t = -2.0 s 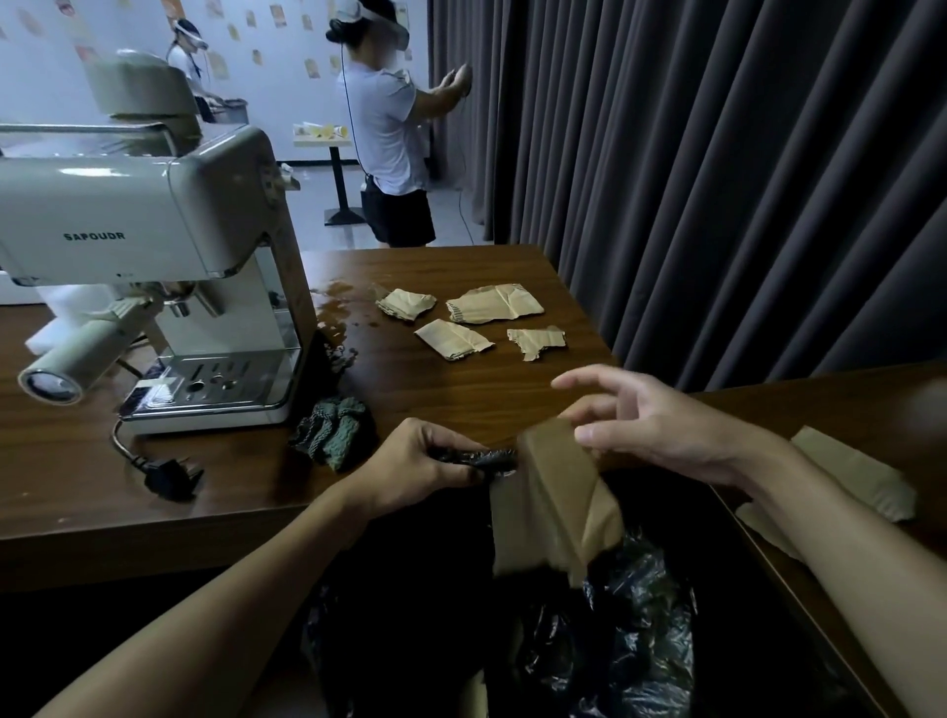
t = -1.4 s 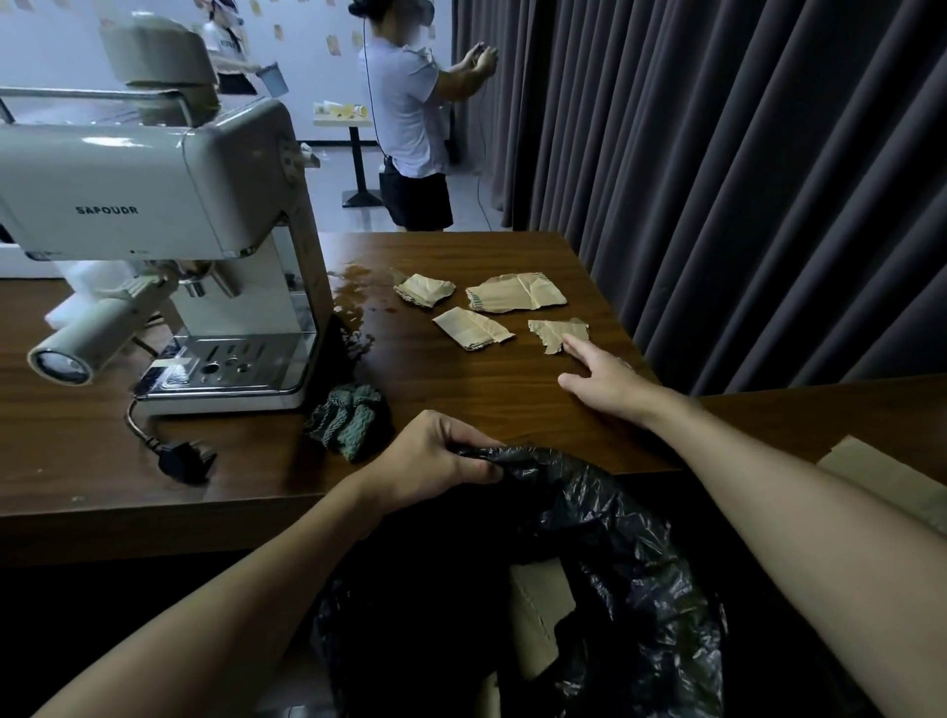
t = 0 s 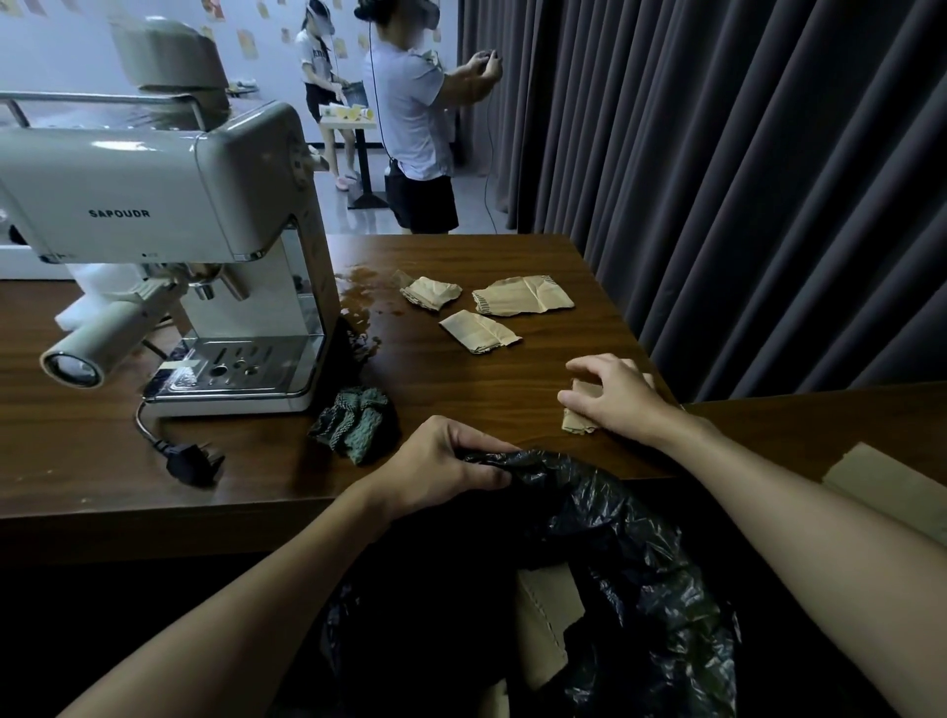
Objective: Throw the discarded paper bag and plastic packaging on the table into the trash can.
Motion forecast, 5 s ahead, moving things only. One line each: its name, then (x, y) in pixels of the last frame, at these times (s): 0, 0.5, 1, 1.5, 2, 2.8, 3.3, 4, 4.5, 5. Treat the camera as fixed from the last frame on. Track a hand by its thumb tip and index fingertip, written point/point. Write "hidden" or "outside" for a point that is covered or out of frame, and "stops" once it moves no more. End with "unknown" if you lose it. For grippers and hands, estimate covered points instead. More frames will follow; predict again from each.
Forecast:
creased brown cardboard piece: (546, 619) (549, 621) (552, 624) (552, 653) (548, 616) (547, 614) (549, 621) (557, 622) (553, 604) (554, 601)
small jagged cardboard scrap: (586, 407) (604, 438) (621, 433) (549, 575) hidden hidden hidden hidden hidden hidden
rectangular cardboard scrap: (479, 332) (479, 332) (479, 332) (479, 332) (479, 332) (487, 361) (534, 379) hidden hidden hidden
right hand: (559, 388)/(563, 364) (571, 409)/(572, 378) (612, 423)/(595, 381) (591, 421)/(568, 399) (491, 377)/(486, 327) (486, 359)/(488, 360) (543, 375)/(534, 323) (564, 399)/(545, 383) (521, 344)/(526, 308) (515, 331)/(518, 308)

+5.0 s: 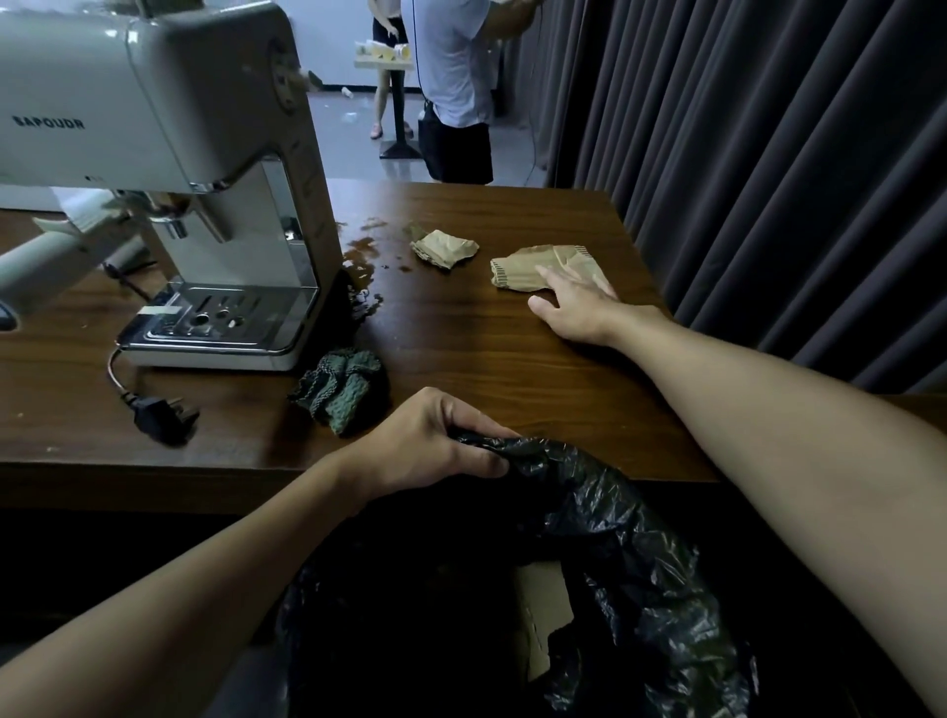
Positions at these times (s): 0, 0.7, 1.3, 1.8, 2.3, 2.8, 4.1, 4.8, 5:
trash can with black liner: (518, 601) (511, 614) (501, 621) (466, 633) (448, 613) (448, 603) (462, 626) (495, 681) outside
creased brown cardboard piece: (542, 610) (544, 619) (546, 629) hidden hidden hidden hidden hidden hidden
wide flat cardboard piece: (547, 269) (558, 343) (642, 398) (535, 677) (485, 666) (496, 649) (513, 671) outside outside
small crumpled cardboard scrap: (444, 249) (444, 249) (444, 249) (444, 249) (444, 249) (444, 249) (514, 313) (583, 610) outside
left hand: (502, 468)/(518, 444) (502, 470)/(516, 444) (499, 466)/(513, 444) (463, 464)/(484, 438) (458, 460)/(476, 442) (459, 457)/(475, 439) (464, 460)/(478, 444) (541, 476)/(566, 463) (619, 504)/(654, 481)
right hand: (532, 297)/(539, 271) (559, 337)/(555, 313) (626, 349)/(629, 334) (556, 400)/(538, 400) (481, 321)/(480, 282) (430, 297)/(437, 258) (509, 332)/(519, 288) (640, 544)/(644, 491) (776, 609)/(799, 526)

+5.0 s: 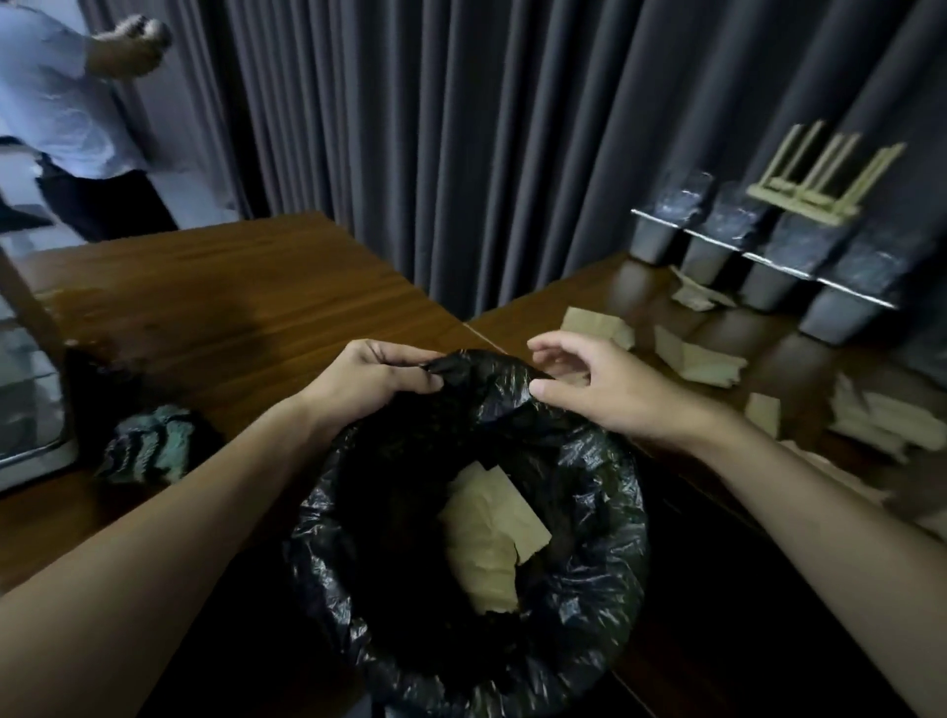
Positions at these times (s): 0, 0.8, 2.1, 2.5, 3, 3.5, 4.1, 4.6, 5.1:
trash can with black liner: (468, 533) (540, 502) (514, 487) (555, 521) (614, 582) (632, 600) (613, 592) stops
wide flat cardboard piece: (482, 557) (544, 525) (515, 502) hidden hidden hidden hidden hidden hidden
small crumpled cardboard scrap: (506, 511) (581, 501) (548, 495) hidden hidden hidden hidden hidden hidden
large folded cardboard piece: (598, 329) (598, 329) (623, 336) (583, 500) (614, 608) (641, 639) hidden hidden hidden
ridged torn cardboard piece: (799, 456) (799, 456) (799, 456) (799, 456) (814, 467) (877, 466) (696, 627) (684, 627) (681, 624)
flat tapered cardboard piece: (934, 523) (934, 523) (934, 523) (934, 523) (934, 523) (934, 523) (934, 523) (849, 499) (829, 529)
left hand: (440, 387)/(451, 366) (494, 389)/(523, 365) (486, 376)/(514, 354) (537, 396)/(564, 380) (610, 446)/(630, 445) (639, 461)/(661, 441) (631, 452)/(658, 444) (632, 452)/(664, 448) (632, 454)/(664, 450)
right hand: (528, 387)/(521, 347) (627, 387)/(628, 391) (647, 351)/(650, 332) (679, 407)/(668, 394) (793, 499)/(831, 465) (881, 459)/(886, 432) (898, 533)/(910, 507) (860, 532)/(866, 495) (837, 532)/(855, 507)

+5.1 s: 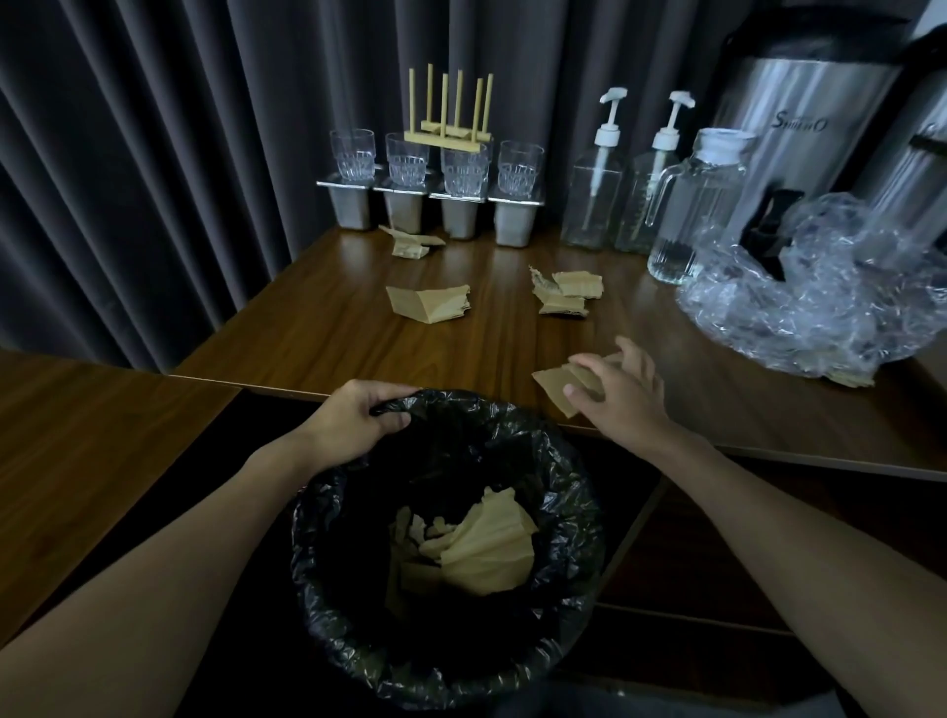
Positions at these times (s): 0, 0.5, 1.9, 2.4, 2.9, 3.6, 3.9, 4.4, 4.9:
small oblong cardboard scrap: (579, 284) (579, 284) (625, 316) (626, 319) (577, 344) (584, 323) (466, 466) (439, 574) (437, 574)
bent corrugated cardboard scrap: (555, 296) (555, 296) (570, 300) (570, 302) (516, 334) (514, 327) (514, 327) (530, 345) (539, 340)
right hand: (567, 389)/(571, 364) (584, 355)/(595, 327) (535, 345)/(535, 325) (536, 347)/(547, 330) (534, 359)/(525, 349) (591, 328)/(598, 299) (507, 362)/(495, 352) (537, 357)/(575, 317) (565, 347)/(577, 321)

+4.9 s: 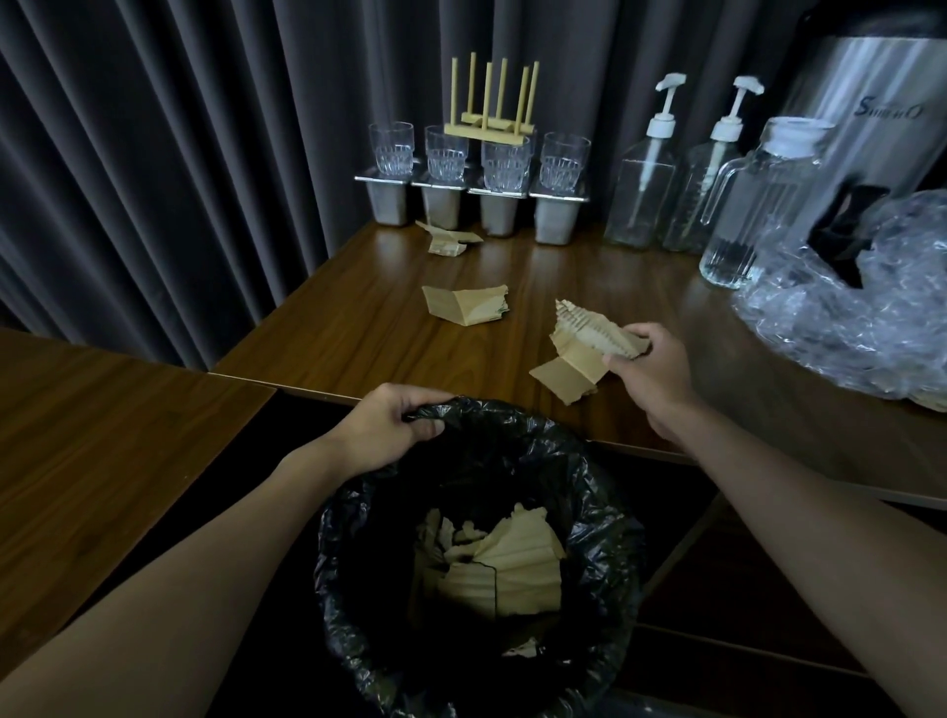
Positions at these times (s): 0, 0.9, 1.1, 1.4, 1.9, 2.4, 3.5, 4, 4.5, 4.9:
trash can with black liner: (479, 563) (445, 552) (426, 549) (431, 551) (434, 556) (433, 556) (371, 515) (381, 527) (391, 540) (423, 543)
ridged torn cardboard piece: (525, 557) (501, 545) (493, 548) (491, 547) (490, 548) (490, 549) hidden hidden hidden hidden
bent corrugated cardboard scrap: (584, 351) (448, 568) (444, 554) (443, 552) (441, 556) (434, 561) hidden hidden hidden hidden
V-folded cardboard piece: (465, 303) (465, 303) (465, 303) (466, 301) (462, 336) (472, 337) (433, 496) (436, 503) (438, 509) (438, 528)
ragged folded cardboard scrap: (448, 238) (448, 238) (448, 238) (448, 238) (448, 238) (448, 238) (448, 238) (444, 241) (434, 272) (439, 308)
left hand: (439, 423)/(464, 404) (414, 418)/(433, 388) (391, 423)/(409, 392) (391, 422)/(406, 390) (390, 423)/(405, 391) (391, 422)/(405, 391) (394, 403)/(398, 395) unknown
right hand: (610, 356)/(624, 328) (520, 360)/(521, 340) (491, 343)/(497, 313) (476, 327)/(476, 309) (470, 347)/(491, 339) (497, 333)/(500, 302) (440, 284)/(441, 264) (426, 266)/(425, 249) (422, 301)/(418, 273) (435, 332)/(447, 325)

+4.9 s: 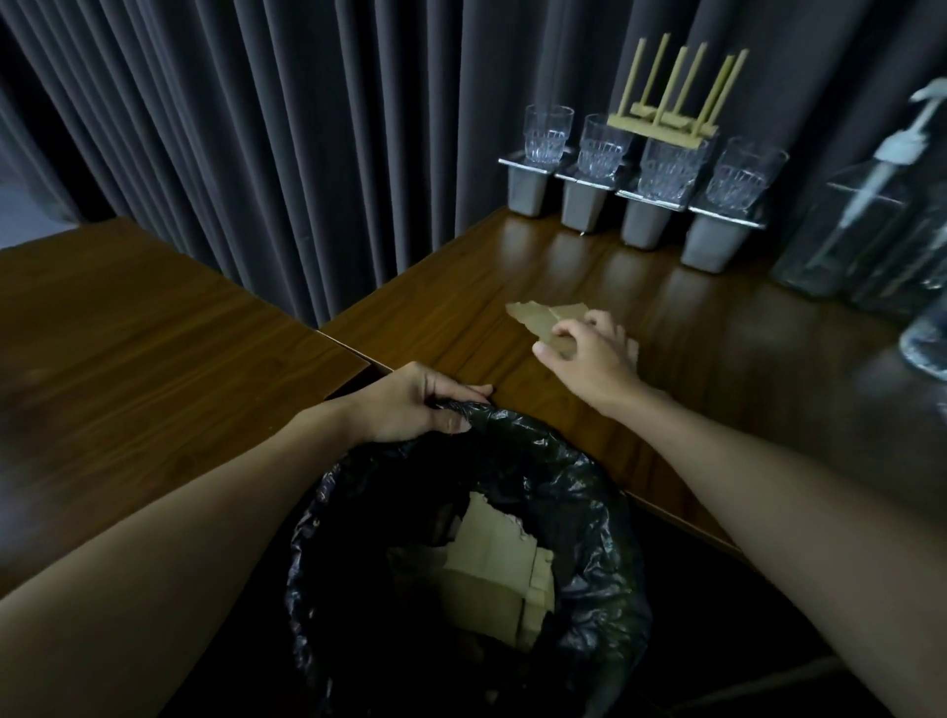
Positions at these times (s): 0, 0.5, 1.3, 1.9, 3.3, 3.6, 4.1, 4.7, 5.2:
trash can with black liner: (468, 570) (490, 600) (636, 672) outside outside outside outside outside outside
V-folded cardboard piece: (487, 565) (492, 584) (668, 696) outside outside outside outside outside outside
ragged folded cardboard scrap: (550, 321) (582, 381) (789, 624) outside outside outside outside outside outside
left hand: (461, 427)/(487, 405) (469, 434)/(498, 415) (611, 478)/(637, 465) (778, 575)/(814, 563) (756, 570)/(782, 544) (764, 571)/(806, 563) (771, 578)/(828, 586) (754, 572)/(777, 545) (749, 572)/(795, 561)
right hand: (540, 344)/(555, 338) (585, 414)/(607, 394) (824, 658)/(817, 520) outside outside outside outside outside outside

